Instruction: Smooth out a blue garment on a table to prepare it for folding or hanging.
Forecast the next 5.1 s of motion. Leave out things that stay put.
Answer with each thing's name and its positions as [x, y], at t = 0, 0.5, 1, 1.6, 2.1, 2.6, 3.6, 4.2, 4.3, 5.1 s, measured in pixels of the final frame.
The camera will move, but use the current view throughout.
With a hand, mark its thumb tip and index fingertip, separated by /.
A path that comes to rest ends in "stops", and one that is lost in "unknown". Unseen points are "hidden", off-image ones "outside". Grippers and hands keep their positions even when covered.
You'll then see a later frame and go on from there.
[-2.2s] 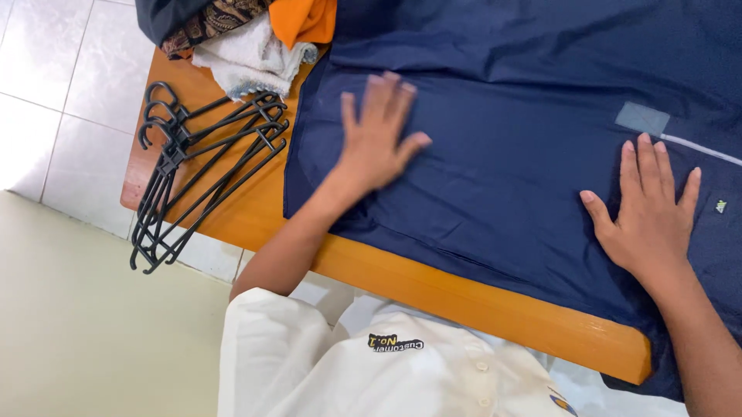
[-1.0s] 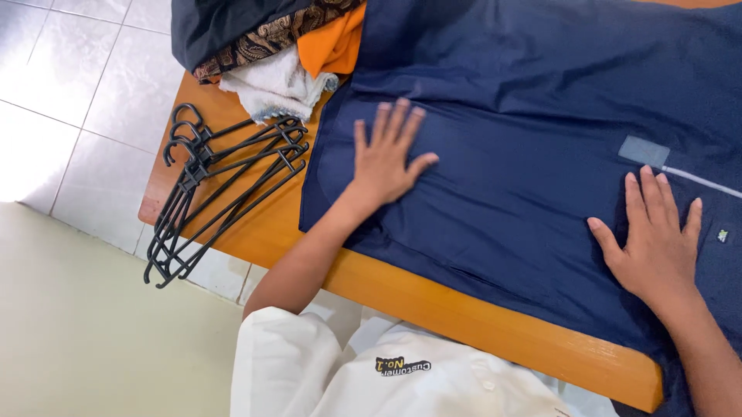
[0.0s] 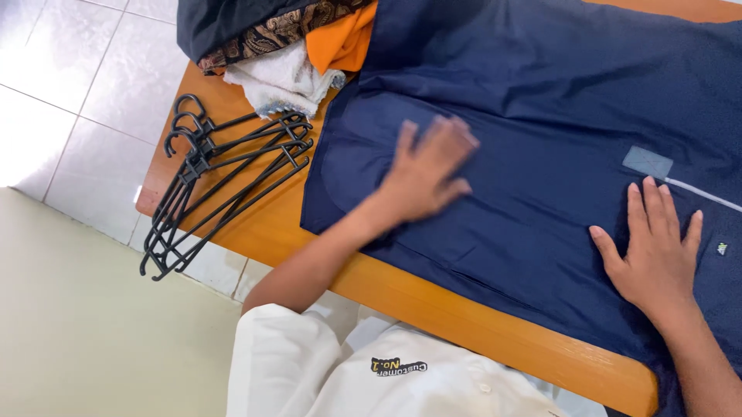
left hand: [469, 186]/[474, 143] [408, 122]/[379, 81] [442, 158]/[434, 114] [452, 157]/[451, 113] [493, 231]/[517, 192] [469, 171]/[472, 124] [472, 201]/[487, 161] [481, 212]/[497, 172] [465, 182]/[475, 141] [467, 181]/[473, 137]

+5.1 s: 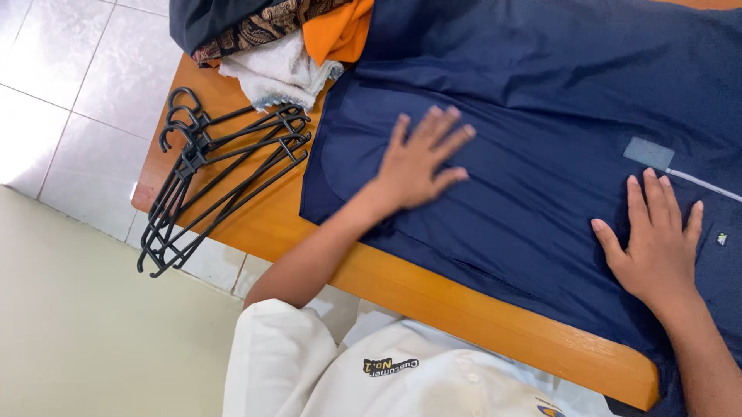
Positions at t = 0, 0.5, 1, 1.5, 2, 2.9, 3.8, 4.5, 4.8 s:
left hand: [466, 174]/[471, 130] [493, 230]/[513, 182] [454, 158]/[447, 109] [429, 138]/[415, 91] [470, 204]/[480, 155] [427, 128]/[415, 89] [432, 141]/[414, 92] [484, 201]/[493, 154] [405, 115]/[385, 80]
right hand: [597, 226]/[632, 181] [598, 227]/[634, 181] [596, 228]/[630, 183] [593, 229]/[630, 184] [595, 232]/[629, 187] [596, 232]/[631, 188] [589, 222]/[616, 176] [475, 190]/[486, 143] [474, 188]/[484, 141]

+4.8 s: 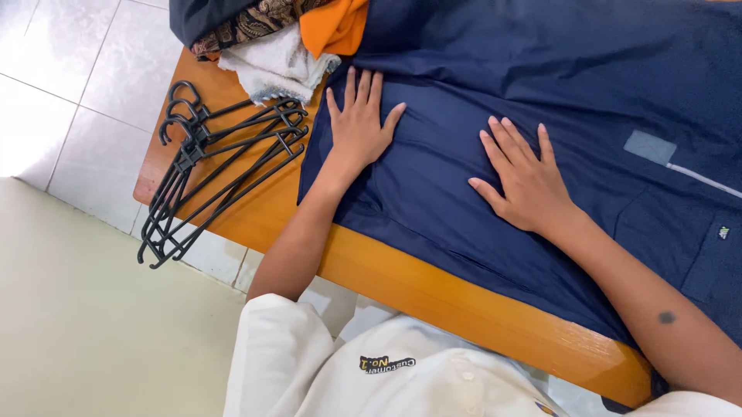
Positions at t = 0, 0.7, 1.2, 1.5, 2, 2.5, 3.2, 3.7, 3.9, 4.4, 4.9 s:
left hand: [402, 106]/[381, 70] [424, 121]/[408, 77] [456, 166]/[463, 120] [429, 129]/[408, 81] [434, 150]/[439, 103] [434, 160]/[433, 105] [434, 179]/[447, 127] [429, 173]/[444, 124] [431, 172]/[446, 122] stops
right hand: [471, 181]/[482, 133] [474, 184]/[485, 136] [481, 186]/[490, 128] [476, 189]/[485, 136] [467, 194]/[476, 142] [497, 163]/[509, 115] [526, 214]/[538, 168] [631, 237]/[679, 201] [535, 259]/[558, 214] [688, 250]/outside outside

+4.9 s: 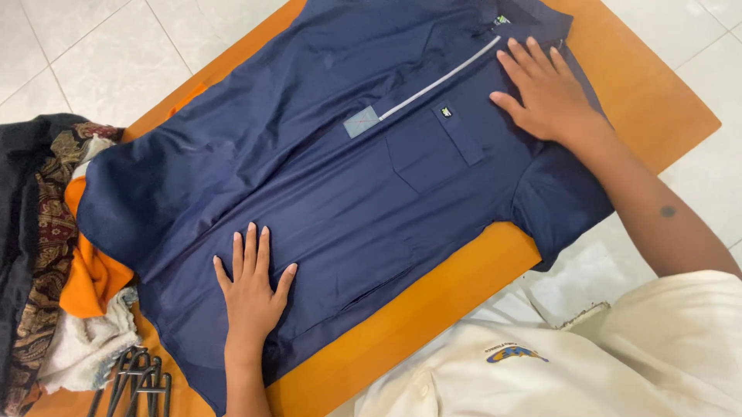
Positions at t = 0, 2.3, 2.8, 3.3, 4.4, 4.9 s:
navy blue shirt: [348, 160] [373, 157] [422, 268] [395, 147] [375, 148] [358, 130]
left hand: [293, 266]/[265, 230] [247, 345]/[250, 343] [168, 311]/[175, 332] [201, 219]/[165, 214] [166, 234]/[141, 241] unknown

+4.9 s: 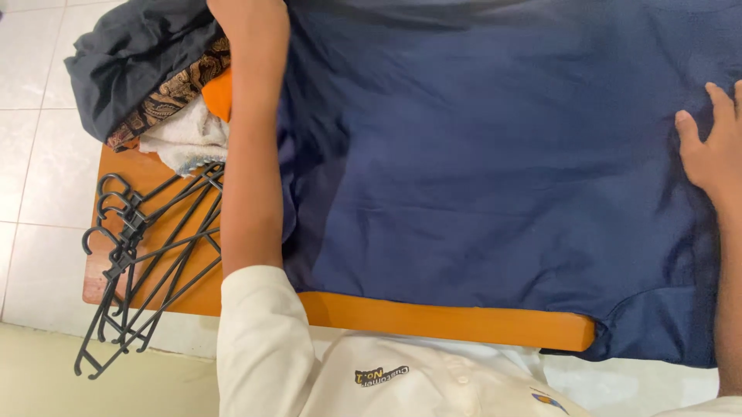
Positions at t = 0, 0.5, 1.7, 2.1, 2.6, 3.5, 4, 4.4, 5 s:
right hand: [685, 114]/[713, 84] [660, 107]/[703, 69] [528, 145]/[543, 105] [528, 145]/[543, 105] [530, 150]/[545, 108] stops

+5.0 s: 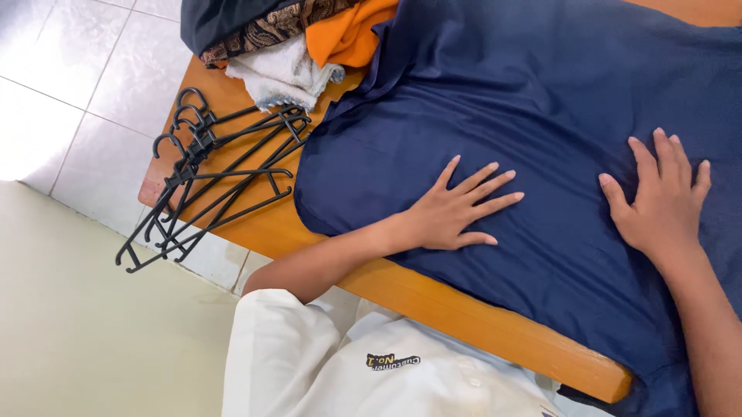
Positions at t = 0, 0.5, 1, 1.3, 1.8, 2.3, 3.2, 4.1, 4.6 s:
left hand: [496, 236]/[514, 187] [424, 129]/[393, 91] [446, 162]/[445, 117] [429, 137]/[394, 97] [448, 161]/[447, 117] [495, 235]/[514, 185] [483, 218]/[497, 171] [468, 224]/[466, 156] [473, 216]/[483, 153]
right hand: [604, 181]/[633, 142] [604, 181]/[632, 143] [603, 183]/[631, 144] [603, 185]/[631, 146] [607, 185]/[635, 149] [568, 210]/[580, 163] [564, 212]/[573, 169] [531, 247]/[529, 198] [508, 208]/[528, 155]

